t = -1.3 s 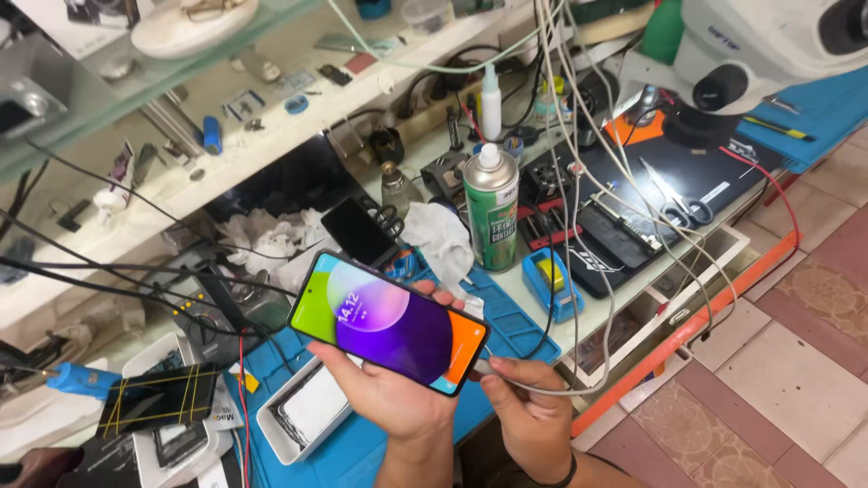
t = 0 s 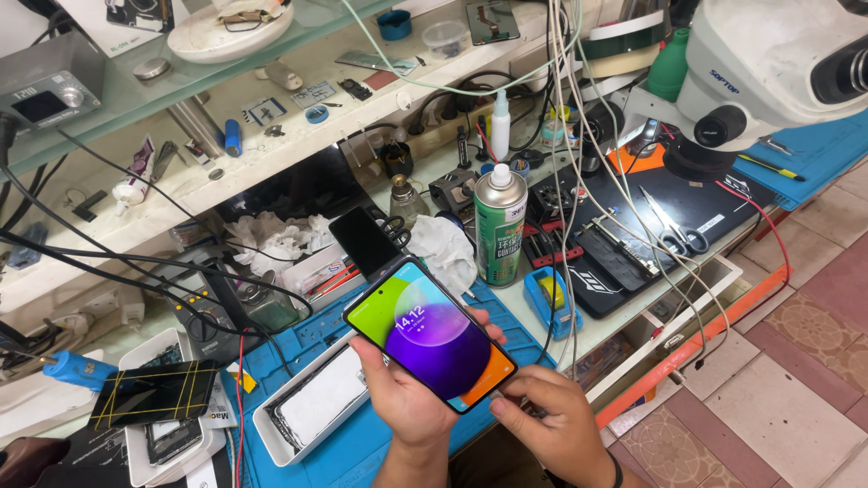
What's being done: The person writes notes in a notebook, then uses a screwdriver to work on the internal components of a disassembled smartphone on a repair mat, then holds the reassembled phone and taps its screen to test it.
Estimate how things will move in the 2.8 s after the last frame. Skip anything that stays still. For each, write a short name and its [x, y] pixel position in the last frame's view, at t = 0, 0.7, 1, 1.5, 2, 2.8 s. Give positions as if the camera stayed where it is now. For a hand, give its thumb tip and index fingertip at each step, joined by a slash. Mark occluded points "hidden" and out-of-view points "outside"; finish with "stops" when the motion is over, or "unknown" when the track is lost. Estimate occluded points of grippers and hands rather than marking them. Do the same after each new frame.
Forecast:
light gray charging cable: [574, 319] [568, 318] [558, 312] [553, 308] [557, 305] [571, 321]
left hand: [352, 343]/[447, 301] [355, 347]/[441, 290] [358, 351]/[447, 300] [362, 347]/[457, 320] [366, 348]/[462, 314] [364, 340]/[448, 302]

